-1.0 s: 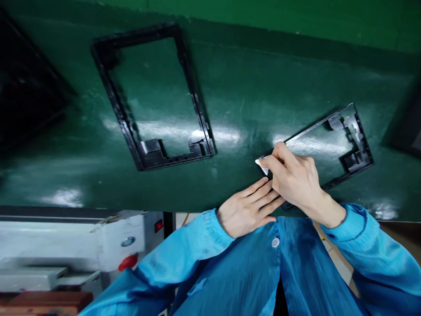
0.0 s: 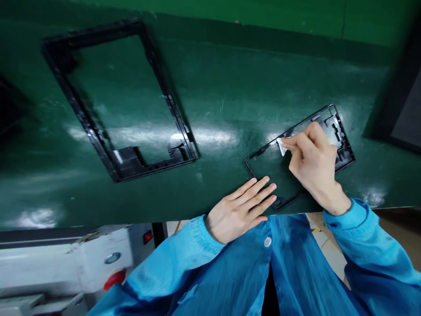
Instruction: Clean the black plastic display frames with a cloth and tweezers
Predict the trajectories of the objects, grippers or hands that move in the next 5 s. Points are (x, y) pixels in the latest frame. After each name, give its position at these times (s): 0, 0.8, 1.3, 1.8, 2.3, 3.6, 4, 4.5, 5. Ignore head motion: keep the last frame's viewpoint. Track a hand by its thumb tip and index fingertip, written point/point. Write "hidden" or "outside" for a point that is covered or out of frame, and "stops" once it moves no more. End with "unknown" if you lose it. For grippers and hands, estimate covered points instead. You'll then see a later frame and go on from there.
black plastic display frame: (300, 156) (290, 166) (288, 168) (288, 168) (284, 198) (278, 189) (278, 191) (280, 191) (282, 165)
white cleaning cloth: (282, 146) (252, 182) (260, 163) (277, 121) (247, 169) (299, 150) (324, 156) (367, 225) (369, 214)
left hand: (268, 217)/(276, 196) (261, 220)/(266, 203) (259, 218)/(266, 203) (257, 218)/(267, 205) (273, 236)/(279, 196) (270, 238)/(284, 194) (270, 238)/(283, 193) (272, 225)/(285, 198) (277, 220)/(291, 205)
right hand: (289, 139)/(282, 147) (262, 183)/(256, 188) (272, 158)/(261, 165) (288, 113)/(281, 125) (259, 161)/(252, 168) (320, 144)/(304, 151) (331, 150)/(329, 154) (376, 218)/(355, 209) (382, 218)/(373, 206)

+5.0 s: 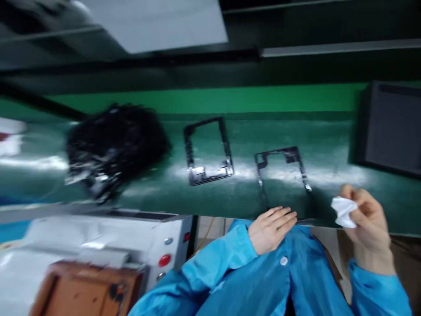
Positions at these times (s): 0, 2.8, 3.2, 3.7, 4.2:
black plastic display frame: (284, 183) (191, 149) stops
black plastic display frame: hidden (306, 138) (283, 190) (283, 248) (273, 202)
white cleaning cloth: (344, 212) (300, 179) (271, 236) (309, 241) (349, 246)
pink and grey tweezers: hidden (316, 183) (294, 235) hidden hidden
left hand: (284, 232)/(296, 219) (277, 160)/(271, 137) (231, 166)/(246, 141) (219, 189)/(255, 155) (251, 155)/(256, 147)
right hand: (348, 211)/(350, 208) (309, 180)/(304, 184) (285, 232)/(277, 237) unknown

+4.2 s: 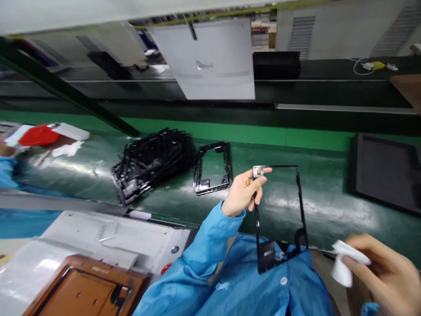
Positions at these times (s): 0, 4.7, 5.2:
black plastic display frame: (280, 215) (288, 205) (288, 205)
white cleaning cloth: (346, 262) (373, 214) (377, 217)
white cleaning cloth: hidden (342, 257) (352, 243)
left hand: (268, 174)/(269, 171) (354, 228)/(361, 223) (346, 240)/(335, 233)
right hand: (341, 252)/(341, 252) (366, 264)/(352, 263) (372, 279)/(364, 260)

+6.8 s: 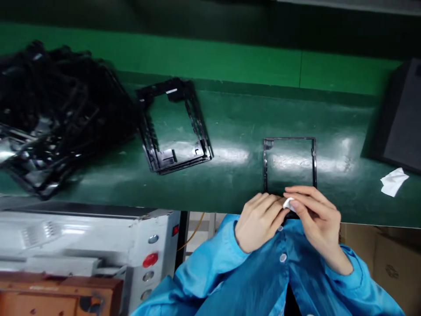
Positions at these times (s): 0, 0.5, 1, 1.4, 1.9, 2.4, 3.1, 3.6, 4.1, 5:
white cleaning cloth: (288, 204) (276, 156) (269, 155) (269, 157) (270, 162) (273, 162) (271, 165) (271, 176) (272, 171) (271, 166)
left hand: (285, 207)/(285, 205) (274, 191)/(266, 141) (276, 189)/(267, 142) (276, 188)/(268, 142) (278, 185)/(272, 145) (277, 191)/(272, 145) (276, 189)/(273, 144) (276, 188)/(273, 144) (275, 191)/(274, 145) (276, 195)/(275, 152)
right hand: (292, 201)/(285, 196) (278, 148)/(276, 155) (274, 145)/(273, 155) (271, 148)/(275, 160) (275, 151)/(274, 163) (276, 152)/(275, 162) (277, 154)/(275, 166) (277, 166)/(276, 177) (278, 159)/(275, 171) (280, 154)/(275, 166)

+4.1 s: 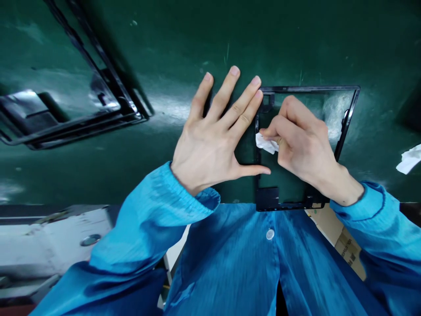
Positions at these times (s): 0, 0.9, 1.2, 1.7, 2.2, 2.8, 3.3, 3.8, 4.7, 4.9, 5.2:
white cleaning cloth: (266, 143) (266, 134) (265, 149) (265, 159) (264, 162) (266, 164) (267, 141) (265, 151) (305, 217) (347, 249) outside
left hand: (270, 172)/(273, 95) (271, 178)/(274, 109) unknown
right hand: (279, 123)/(272, 142) (282, 114)/(273, 134) (277, 131)/(274, 149) (274, 142)/(272, 158) (276, 150)/(272, 165) (275, 149)/(272, 163) (285, 121)/(272, 139) (276, 133)/(274, 150) (307, 197)/(307, 198) (330, 224)/(327, 221) (407, 306)/(361, 263)

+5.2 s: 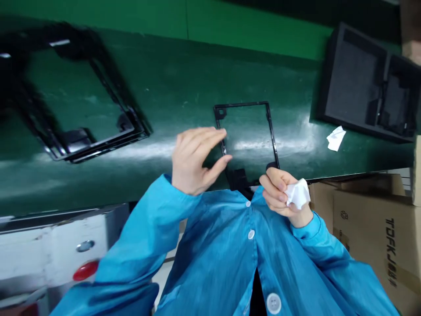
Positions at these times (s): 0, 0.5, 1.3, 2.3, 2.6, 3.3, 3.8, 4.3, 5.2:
black plastic display frame: (247, 146) (247, 146) (247, 146) (249, 136) stops
white cleaning cloth: (297, 193) (303, 222) (182, 140) (183, 136) stops
pink and grey tweezers: hidden hidden (253, 135) (238, 133) stops
left hand: (232, 159)/(232, 135) (308, 225)/(296, 215) (183, 162)/(170, 138) (220, 156)/(218, 154) stops
right hand: (293, 191)/(287, 192) (282, 215)/(270, 209) (253, 138)/(241, 129) (226, 138)/(227, 144) stops

